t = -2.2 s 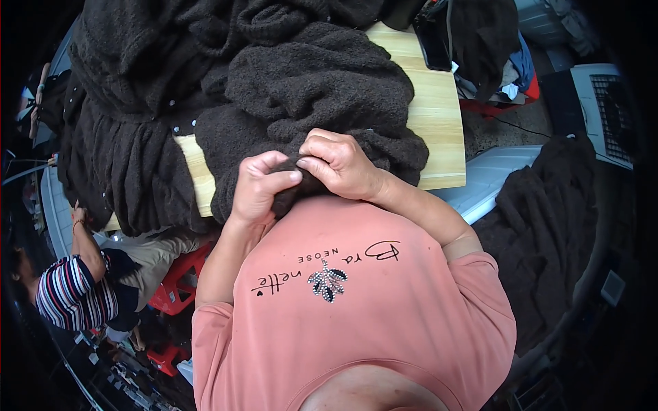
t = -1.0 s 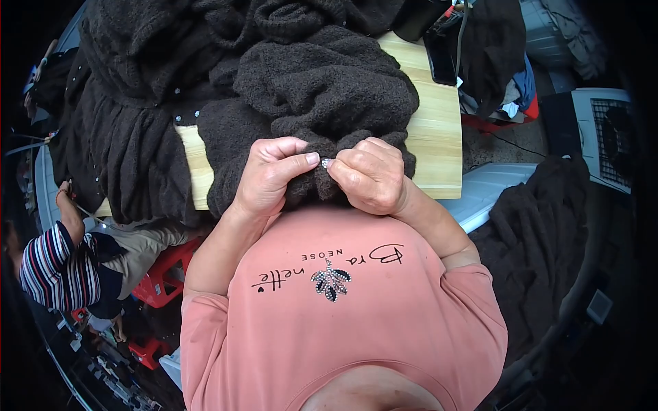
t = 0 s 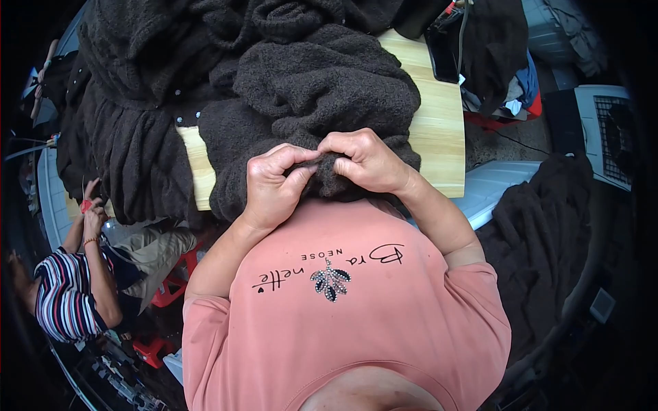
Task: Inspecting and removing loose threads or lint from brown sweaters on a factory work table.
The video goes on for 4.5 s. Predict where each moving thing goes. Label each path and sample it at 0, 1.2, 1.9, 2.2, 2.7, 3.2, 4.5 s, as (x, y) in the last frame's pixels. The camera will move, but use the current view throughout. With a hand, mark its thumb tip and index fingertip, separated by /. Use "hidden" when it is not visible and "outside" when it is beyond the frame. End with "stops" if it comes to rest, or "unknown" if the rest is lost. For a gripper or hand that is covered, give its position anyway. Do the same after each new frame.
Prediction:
dark brown buttoned sweater: (308, 164) (293, 155) (306, 166) (290, 186) (187, 135) (153, 143) (522, 285)
left hand: (313, 168)/(317, 155) (296, 156)/(303, 151) (265, 149)/(278, 134) (302, 261)/(311, 263) (179, 169)/(190, 151) outside (560, 290)/(569, 288)
right hand: (334, 164)/(324, 154) (318, 148)/(321, 148) (381, 197)/(371, 190) (331, 183)/(306, 162) (336, 146)/(344, 120) (331, 214)/(336, 203) (441, 342)/(453, 329)

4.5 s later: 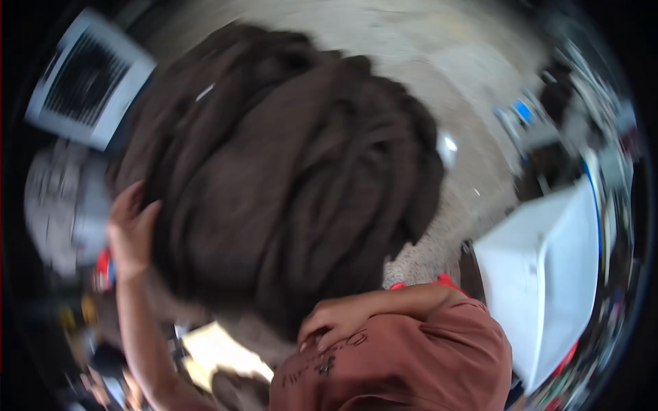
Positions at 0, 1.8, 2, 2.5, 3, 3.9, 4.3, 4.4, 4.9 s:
dark brown buttoned sweater: (242, 390) outside outside outside outside outside (279, 407) (277, 410) (285, 410)
left hand: (149, 205)/(135, 186) outside outside outside outside outside outside outside outside
right hand: (321, 351)/(300, 344) (192, 399)/(190, 402) (214, 367)/(203, 365) outside outside (176, 388)/(175, 388) (204, 338)/(200, 333) (221, 371)/(210, 371) (248, 398)/(243, 400)

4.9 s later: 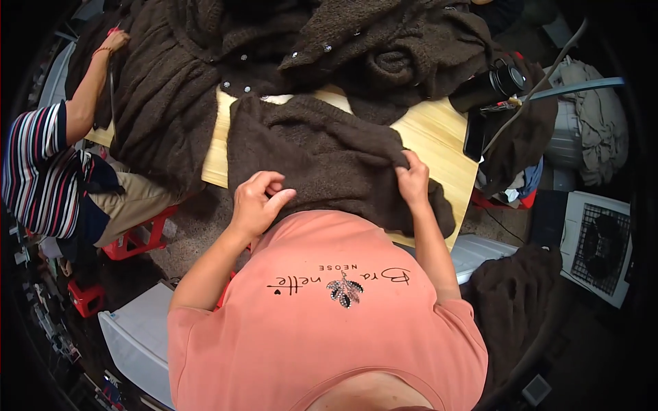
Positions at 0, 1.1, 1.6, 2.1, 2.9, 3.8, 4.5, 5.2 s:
dark brown buttoned sweater: (329, 162) (337, 109) (296, 162) (280, 138) (257, 144) (266, 131) (305, 120) (295, 147)
right hand: (397, 170)/(398, 155) (518, 243)/(534, 238) (427, 187)/(438, 182) (421, 161)/(439, 154) (337, 146)/(340, 151) (403, 149)/(422, 139) (468, 161)/(471, 158) (396, 181)/(392, 163)

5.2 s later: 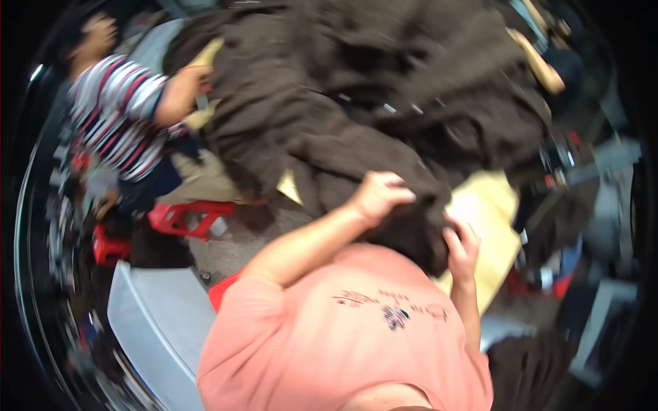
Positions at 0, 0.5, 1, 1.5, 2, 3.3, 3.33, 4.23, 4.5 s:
dark brown buttoned sweater: (370, 185) (399, 199) (394, 185) (382, 202) (387, 213) (384, 215) (383, 216) (414, 217) (420, 224)
left hand: (411, 198)/(409, 195) (393, 193)/(398, 188) (415, 210)/(420, 210) (407, 212)/(411, 211) (397, 223)/(404, 219) (401, 225)/(400, 225) (401, 227)/(400, 228) (408, 191)/(410, 193) (420, 205)/(423, 209)
right hand: (446, 234)/(445, 219) (458, 239)/(465, 227) (418, 244)/(423, 236) (415, 226)/(416, 219) (409, 231)/(411, 223) (409, 228)/(408, 223) (409, 228)/(408, 224) (459, 265)/(464, 251) (441, 277)/(444, 266)

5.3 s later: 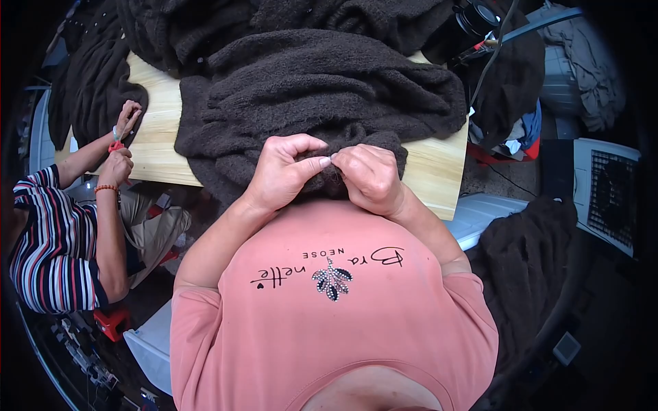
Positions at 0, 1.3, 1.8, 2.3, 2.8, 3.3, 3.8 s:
dark brown buttoned sweater: (303, 164) (297, 164) (295, 162) (302, 165) (308, 151) (304, 160) (304, 164)
left hand: (327, 162)/(331, 155) (311, 163)/(319, 160) (298, 151)/(301, 144) (311, 158)/(315, 157) (291, 129)/(295, 131) (311, 141)/(316, 136) (325, 153)/(329, 155)
right hand: (343, 168)/(338, 162) (334, 161)/(330, 158) (363, 153)/(357, 137) (338, 153)/(344, 139) (381, 167)/(390, 145) (373, 183)/(367, 176) (341, 168)/(338, 162)

